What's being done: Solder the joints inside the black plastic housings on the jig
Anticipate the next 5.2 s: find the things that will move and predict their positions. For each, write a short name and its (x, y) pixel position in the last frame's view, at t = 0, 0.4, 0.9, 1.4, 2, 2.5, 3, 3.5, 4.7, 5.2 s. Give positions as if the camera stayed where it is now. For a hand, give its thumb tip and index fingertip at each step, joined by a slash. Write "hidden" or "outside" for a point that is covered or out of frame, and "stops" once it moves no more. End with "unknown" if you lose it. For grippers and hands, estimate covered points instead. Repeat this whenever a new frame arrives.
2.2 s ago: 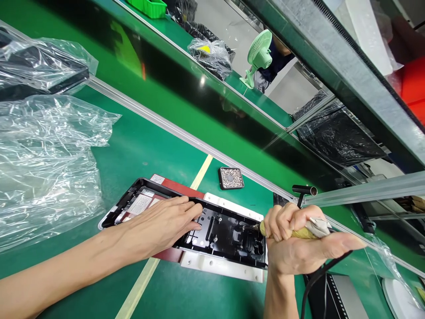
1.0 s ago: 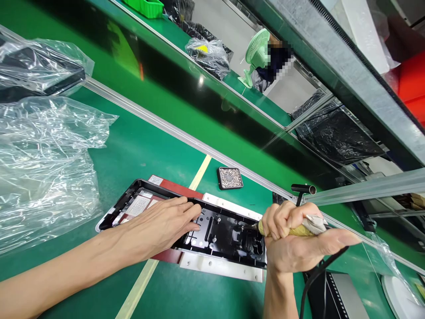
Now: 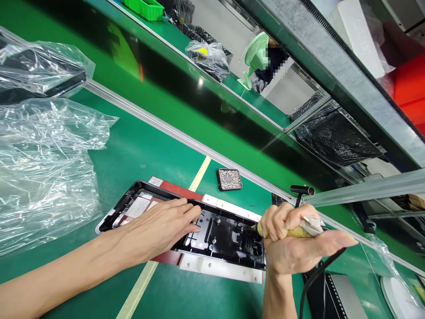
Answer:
right hand: (372, 249)/(291, 230) (367, 246)/(290, 228) (369, 249)/(289, 228) (368, 246)/(290, 227) (366, 244)/(287, 227) (363, 240)/(288, 227) (362, 240)/(289, 227) (368, 247)/(289, 227) (367, 245)/(289, 228) (366, 243)/(289, 228)

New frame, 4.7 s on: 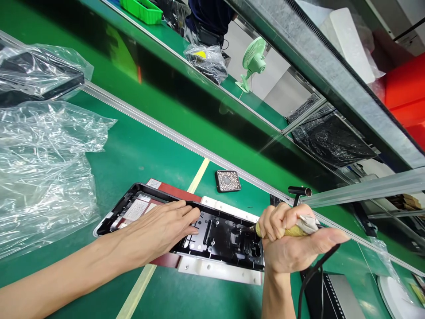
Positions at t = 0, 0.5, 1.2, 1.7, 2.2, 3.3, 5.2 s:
soldering iron with yellow handle: (293, 231) (293, 231) (303, 237) (303, 260) (271, 256) (265, 256) (262, 248)
left hand: (196, 227)/(186, 229) (195, 227)/(186, 230) (196, 227)/(184, 230) (196, 226)/(185, 229) (196, 228)/(185, 229) (195, 224)/(186, 229) (261, 230)/(261, 236)
right hand: (361, 244)/(286, 229) (359, 242)/(286, 229) (399, 252)/(308, 243) outside/(314, 268) (366, 259)/(274, 260) (288, 230)/(254, 250) (283, 259)/(241, 236)

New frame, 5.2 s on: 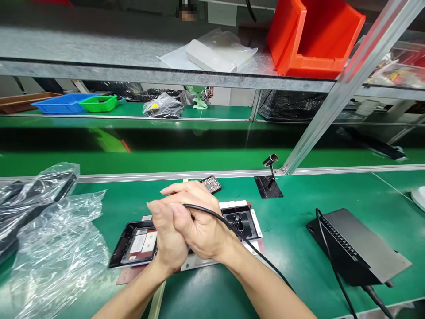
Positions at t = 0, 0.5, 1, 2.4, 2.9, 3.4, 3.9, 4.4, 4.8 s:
soldering iron with yellow handle: (176, 213) (177, 216) (179, 216) hidden (182, 202) stops
left hand: (155, 201)/(197, 209) (157, 202)/(199, 214) (157, 202)/(197, 217) unknown

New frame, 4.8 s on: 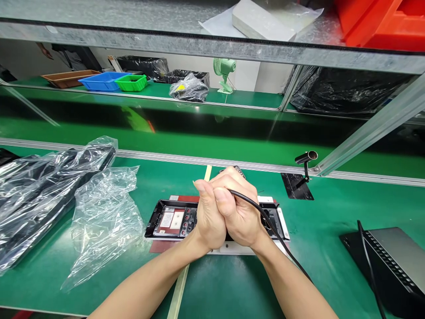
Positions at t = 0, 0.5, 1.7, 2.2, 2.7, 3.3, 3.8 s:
left hand: (207, 184)/(240, 201) (210, 185)/(243, 200) (210, 186)/(229, 196) (215, 186)/(237, 202) (220, 185)/(234, 205) (214, 186)/(243, 203) (215, 187)/(243, 202)

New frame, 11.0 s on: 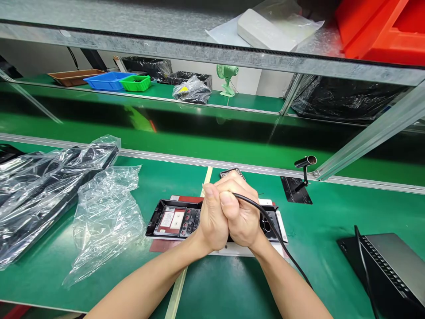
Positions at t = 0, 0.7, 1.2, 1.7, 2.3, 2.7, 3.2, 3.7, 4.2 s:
soldering iron with yellow handle: (227, 194) (227, 196) (218, 212) (216, 214) (220, 212) stops
left hand: (214, 186)/(240, 209) (217, 189)/(246, 203) (199, 190)/(201, 210) (204, 218)/(198, 221) (203, 219)/(198, 224) (201, 217)/(198, 224) stops
right hand: (222, 192)/(211, 204) (225, 195)/(204, 189) (231, 195)/(210, 206) (232, 193)/(220, 213) (243, 192)/(220, 212) (240, 192)/(220, 215) (238, 193)/(222, 216) stops

